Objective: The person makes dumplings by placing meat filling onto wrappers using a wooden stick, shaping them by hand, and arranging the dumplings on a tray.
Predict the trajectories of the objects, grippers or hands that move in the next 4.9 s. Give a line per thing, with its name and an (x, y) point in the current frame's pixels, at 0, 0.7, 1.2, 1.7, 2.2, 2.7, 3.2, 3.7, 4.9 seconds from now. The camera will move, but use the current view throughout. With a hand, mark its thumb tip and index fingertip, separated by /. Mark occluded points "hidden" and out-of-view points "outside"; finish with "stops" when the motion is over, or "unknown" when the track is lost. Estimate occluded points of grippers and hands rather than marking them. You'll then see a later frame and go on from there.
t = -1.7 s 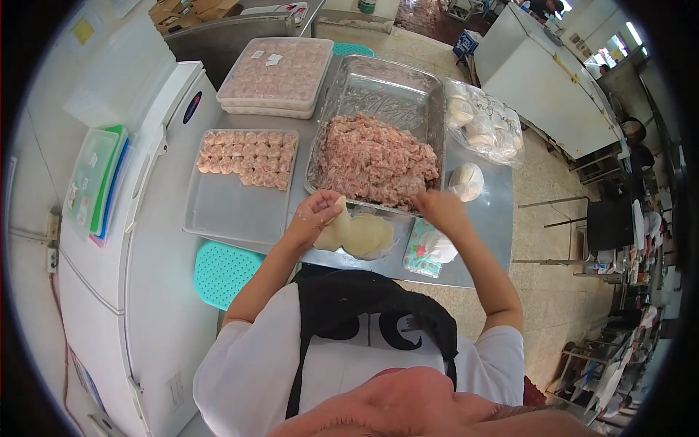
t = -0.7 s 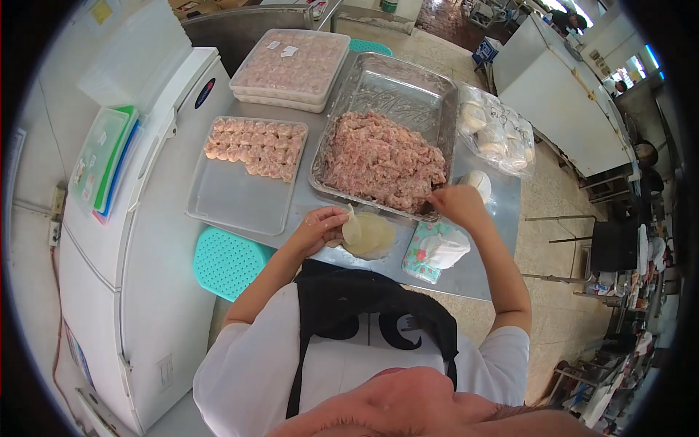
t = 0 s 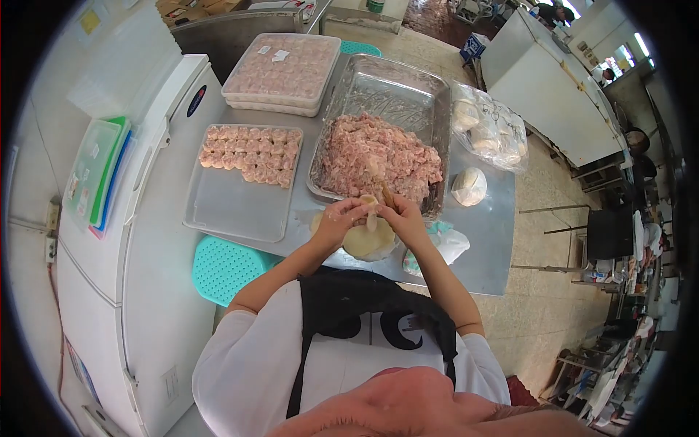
wooden stick: (386, 191) (401, 192) (377, 201) (370, 167) (406, 185) (375, 180) (396, 178) (433, 184) (415, 198)
dumpling wrapper: (368, 210) (308, 208) (291, 189) (346, 153) (326, 158) (328, 160) (356, 157) (392, 170) (391, 187)
left hand: (363, 208)/(368, 203) (301, 197)/(309, 190) (285, 183)/(293, 178) (302, 131)/(342, 127) (285, 140)/(317, 132) (307, 147)/(321, 136) (331, 136)/(354, 137) (401, 175)/(399, 134) (402, 208)/(411, 181)
right hand: (377, 207)/(380, 210) (402, 191)/(411, 194) (391, 200)/(398, 207) (378, 179)/(379, 167) (420, 187)/(424, 185) (394, 188)/(396, 194) (411, 194)/(410, 182) (455, 192)/(447, 189) (449, 211)/(446, 196)

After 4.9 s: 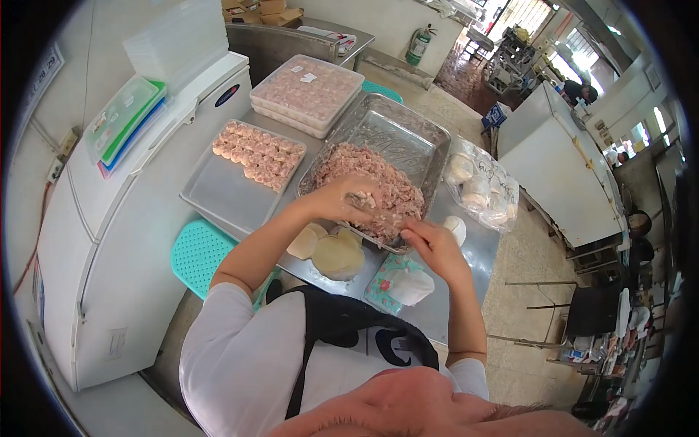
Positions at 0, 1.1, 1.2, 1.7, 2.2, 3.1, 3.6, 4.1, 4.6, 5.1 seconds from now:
wooden stick: (380, 215) (276, 176) (301, 192) (342, 209) (362, 214) (399, 238) (395, 234) (343, 208) (349, 195) (354, 183)
dumpling wrapper: (360, 200) (241, 168) (232, 165) (235, 168) stops
dumpling wrapper: hidden hidden hidden hidden hidden hidden (316, 215) (275, 197) (261, 185) (336, 170)
left hand: (367, 222)/(380, 200) (236, 187)/(243, 166) (227, 181)/(231, 161) (236, 175)/(230, 152) (241, 177)/(239, 151) (345, 245)/(341, 240) (315, 202)/(321, 200) (273, 189)/(280, 188) (261, 182)/(267, 176) (316, 146)/(343, 150)
right hand: (409, 234)/(410, 220) (290, 198)/(295, 189) (305, 210)/(311, 201) (341, 234)/(344, 230) (372, 231)/(377, 238) (409, 245)/(415, 246) (406, 239)/(417, 245) (350, 214)/(360, 220) (335, 205)/(340, 208) (358, 193)/(354, 196)

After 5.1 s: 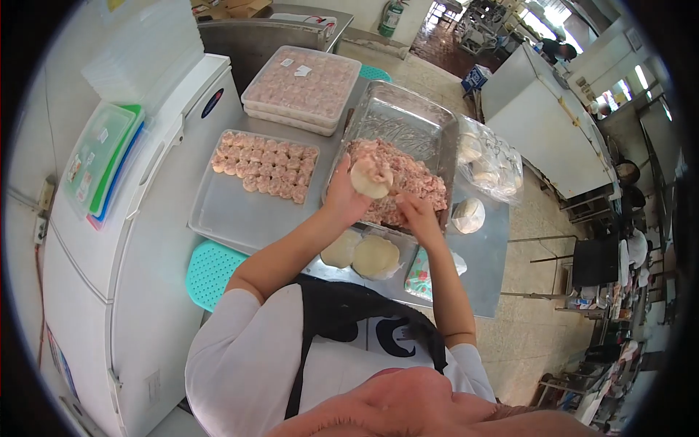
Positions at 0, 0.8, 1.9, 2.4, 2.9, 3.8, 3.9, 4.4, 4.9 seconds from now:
wooden stick: (391, 188) (419, 201) (424, 200) (430, 215) (357, 208) (374, 227) (372, 227) (418, 213) (392, 225)
dumpling wrapper: (371, 178) (382, 173) (394, 187) (401, 204) (326, 188) (236, 183) stops
left hand: (347, 155)/(374, 156) (364, 149)/(382, 153) (407, 202)/(397, 171) (409, 224)/(405, 205) (342, 209)/(335, 182) (238, 189)/(224, 167) (240, 185)/(227, 161) (240, 198)/(236, 168) (367, 262)/(371, 251)
right hand: (398, 199)/(391, 200) (438, 211)/(433, 202) (447, 214)/(445, 206) (457, 230)/(455, 218) (382, 227)/(382, 212) (380, 254)/(376, 248) (381, 256)/(377, 250) (417, 214)/(423, 215) (397, 227)/(407, 231)

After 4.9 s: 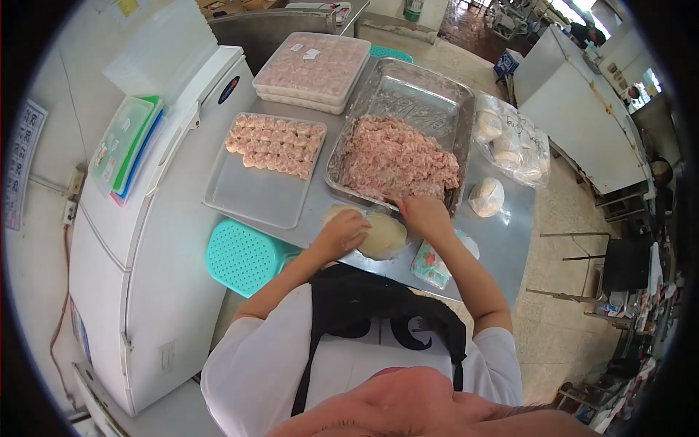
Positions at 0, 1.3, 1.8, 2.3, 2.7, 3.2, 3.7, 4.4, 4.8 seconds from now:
wooden stick: (393, 201) hidden (380, 172) (404, 186) (383, 173) (430, 193) (438, 172) (425, 182) (441, 183)
dumpling wrapper: hidden (324, 214) (322, 186) (354, 152) (361, 151) (394, 162) (386, 157) (406, 177) (382, 154)
left hand: (365, 239)/(369, 227) (326, 205)/(334, 204) (323, 179)/(335, 179) (329, 125)/(367, 128) (341, 120)/(367, 126) (405, 181)/(415, 148) (395, 170)/(393, 161) (410, 191)/(415, 174) (396, 170)/(387, 142)
right hand: (398, 202)/(410, 208) (380, 201)/(382, 203) (386, 177)/(391, 184) (412, 200)/(414, 189) (408, 200)/(411, 183) (446, 194)/(435, 195) (448, 184)/(446, 175) (453, 199)/(449, 185) (451, 190)/(450, 184)

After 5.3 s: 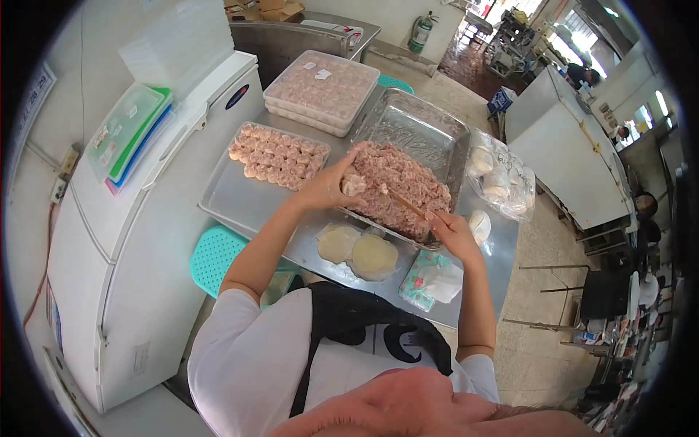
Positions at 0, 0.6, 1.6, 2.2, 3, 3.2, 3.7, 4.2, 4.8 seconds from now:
wooden stick: (406, 203) (383, 197) (413, 211) (408, 215) (421, 207) (417, 215) (439, 217) (429, 225) (404, 232)
dumpling wrapper: (353, 185) (358, 186) (256, 176) (240, 164) stops
dumpling wrapper: hidden hidden hidden hidden hidden hidden (379, 244) (373, 243) (361, 232)
left hand: (364, 202)/(366, 151) (364, 207)/(366, 193) (262, 191)/(257, 171) (247, 172)/(234, 146) (369, 263)/(378, 250) (376, 264)/(381, 253) (373, 240)/(372, 236) (368, 233)/(368, 233) (359, 228)/(358, 228)
right hand: (428, 218)/(425, 225) (410, 213)/(413, 201) (417, 227)/(419, 222) (413, 231)/(412, 228) (421, 209)/(428, 215) (424, 217)/(431, 222) (443, 215)/(449, 222) (444, 232)/(451, 238) (413, 237)/(423, 245)

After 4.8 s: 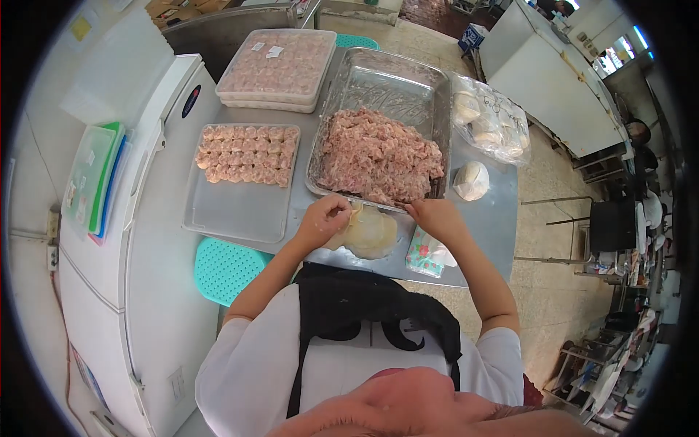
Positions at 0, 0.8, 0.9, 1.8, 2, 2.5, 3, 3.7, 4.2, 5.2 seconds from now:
wooden stick: (398, 204) (394, 199) (392, 201) (383, 179) (398, 189) (415, 181) (413, 181) (435, 185) (440, 183) hidden
dumpling wrapper: (352, 217) (372, 211) (376, 214) (361, 162) (343, 161) (370, 154) (398, 175) (398, 169) (376, 173) (205, 217)
left hand: (349, 213)/(347, 213) (361, 209)/(362, 208) (364, 211)/(365, 208) (330, 142)/(359, 139) (314, 140)/(347, 137) (352, 133)/(370, 130) (407, 190)/(412, 169) (410, 187)/(408, 166) (395, 191)/(386, 169) (221, 220)/(214, 213)
right hand: (409, 208)/(421, 214) (403, 207)/(401, 201) (387, 214)/(386, 210) (391, 195)/(395, 185) (409, 204)/(411, 196) (433, 189)/(436, 187) (443, 197)/(437, 187) (455, 195)/(447, 188) (449, 190)/(449, 185) (398, 174)/(403, 163)

